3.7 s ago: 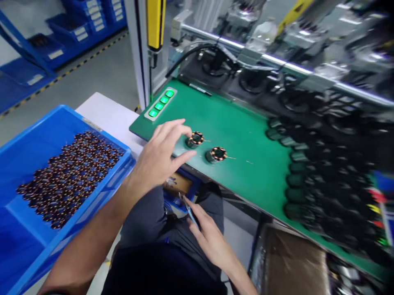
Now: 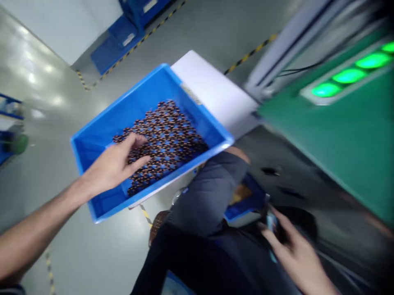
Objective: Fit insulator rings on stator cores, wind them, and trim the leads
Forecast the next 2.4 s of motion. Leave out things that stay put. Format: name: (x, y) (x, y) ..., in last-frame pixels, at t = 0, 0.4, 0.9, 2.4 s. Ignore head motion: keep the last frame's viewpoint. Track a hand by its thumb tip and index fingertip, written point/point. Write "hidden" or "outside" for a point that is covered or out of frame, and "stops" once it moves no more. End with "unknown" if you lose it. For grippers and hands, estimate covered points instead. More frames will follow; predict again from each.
blue-handled wire cutters: (271, 223) (292, 246) (371, 289) outside
copper-wound stator: outside outside outside (378, 282)
right hand: (259, 223)/(261, 208) (271, 251)/(271, 220) (337, 291)/(337, 257) outside/(387, 283)

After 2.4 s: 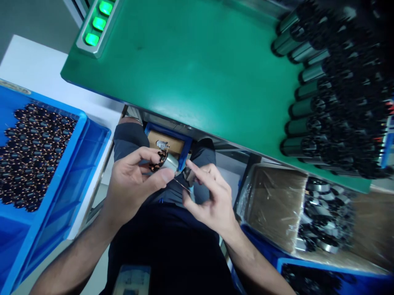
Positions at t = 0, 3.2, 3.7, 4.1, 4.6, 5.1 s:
blue-handled wire cutters: (189, 176) (146, 32) (146, 32) hidden hidden hidden

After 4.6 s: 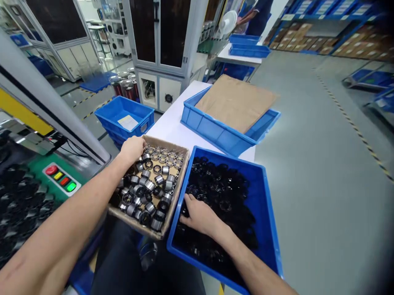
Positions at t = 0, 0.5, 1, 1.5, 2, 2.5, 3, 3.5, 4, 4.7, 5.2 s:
steel stator core: hidden hidden (150, 143) (162, 190) (159, 191) (165, 191) (165, 193) (164, 193) (164, 194) (164, 195) (155, 192)
handful of black insulator rings: hidden (187, 204) (198, 192) (184, 194) (186, 189) (183, 193) (181, 195) (179, 197) (181, 198) (180, 199) (184, 192)
left hand: (144, 149)/(144, 148) (151, 152)/(147, 147) (152, 148)/(153, 143) (174, 189)/(171, 190) (178, 194)/(167, 194) (165, 187)/(173, 189) (162, 185)/(172, 180) (159, 184)/(172, 184) (160, 185)/(171, 182) (161, 185)/(173, 183) (168, 188)/(165, 188)
right hand: (181, 215)/(182, 203) (181, 210)/(182, 203) (190, 195)/(191, 189) (169, 198)/(169, 183) (177, 192)/(173, 182) (178, 189)/(174, 187) (172, 189)/(169, 191) (170, 191)/(165, 194) (171, 192)/(166, 194) (170, 193)/(164, 197) (173, 195)/(182, 190)

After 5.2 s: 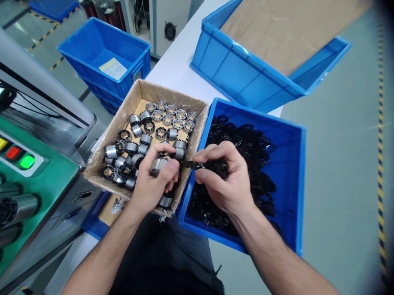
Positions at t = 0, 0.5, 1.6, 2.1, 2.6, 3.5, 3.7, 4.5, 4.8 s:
steel stator core: (159, 167) (170, 160) hidden hidden hidden hidden hidden hidden hidden
steel stator core: hidden hidden hidden (171, 167) (169, 169) (168, 167) (171, 170) (170, 181) (168, 169)
handful of black insulator rings: (206, 166) (210, 164) (210, 165) (195, 167) (188, 172) (194, 174) (196, 175) (200, 172) (201, 159)
left hand: (181, 161)/(174, 159) (176, 159)/(180, 146) (153, 151)/(142, 126) (163, 152)/(181, 152) (165, 157)/(179, 151) (160, 158)/(179, 157) (163, 160)/(181, 158) (193, 181)/(189, 172) (189, 174)/(179, 150)
right hand: (190, 171)/(202, 162) (187, 176)/(196, 158) (191, 173)/(204, 163) (179, 171)/(187, 163) (172, 179)/(175, 166) (174, 180)/(173, 167) (174, 182)/(174, 170) (182, 173)/(194, 170) (181, 167)/(189, 150)

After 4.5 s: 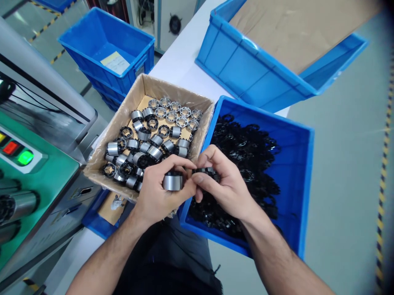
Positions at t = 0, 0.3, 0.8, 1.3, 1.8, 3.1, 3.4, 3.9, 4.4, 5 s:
steel stator core: (174, 181) (172, 168) (176, 168) (173, 170) hidden hidden hidden hidden hidden hidden
steel stator core: hidden hidden hidden hidden hidden (174, 165) (172, 168) (178, 173) (185, 168) (176, 158)
steel stator core: hidden hidden hidden hidden hidden (174, 184) (174, 186) (176, 189) (177, 192) (172, 179)
handful of black insulator rings: (206, 173) (207, 159) (204, 175) (205, 176) hidden hidden hidden hidden hidden hidden
handful of black insulator rings: hidden hidden hidden hidden (212, 166) (191, 167) (181, 168) (187, 173) (208, 169) (191, 168)
left hand: (198, 182)/(194, 172) (195, 174)/(184, 149) (169, 153)/(184, 159) (183, 166)/(182, 156) (159, 106)/(162, 104) (170, 153)/(183, 162) (172, 160)/(184, 151) (174, 163)/(191, 152) (174, 159)/(195, 158) (173, 149)/(183, 146)
right hand: (187, 173)/(199, 170) (187, 167)/(195, 149) (176, 179)/(181, 162) (184, 174)/(185, 153) (213, 169)/(208, 165) (179, 181)/(189, 159) (177, 180)/(181, 159) (177, 188)/(185, 170) (193, 176)/(186, 156) (192, 168)/(190, 160)

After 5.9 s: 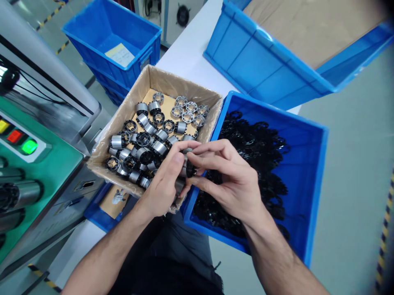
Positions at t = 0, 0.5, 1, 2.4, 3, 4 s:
steel stator core: (161, 161) (152, 154) (177, 162) (179, 169) (178, 166) (173, 155)
handful of black insulator rings: hidden hidden (224, 186) (195, 170) (189, 167) (202, 160)
left hand: (183, 151)/(199, 152) (183, 147)/(166, 111) (189, 161)/(184, 158) (175, 161)/(189, 145) (177, 158)/(191, 144) (172, 143)/(179, 139)
right hand: (183, 177)/(182, 160) (224, 180)/(220, 175) (230, 190)/(217, 182) (196, 165)/(192, 160) (191, 164)/(184, 160) (201, 163)/(200, 153)

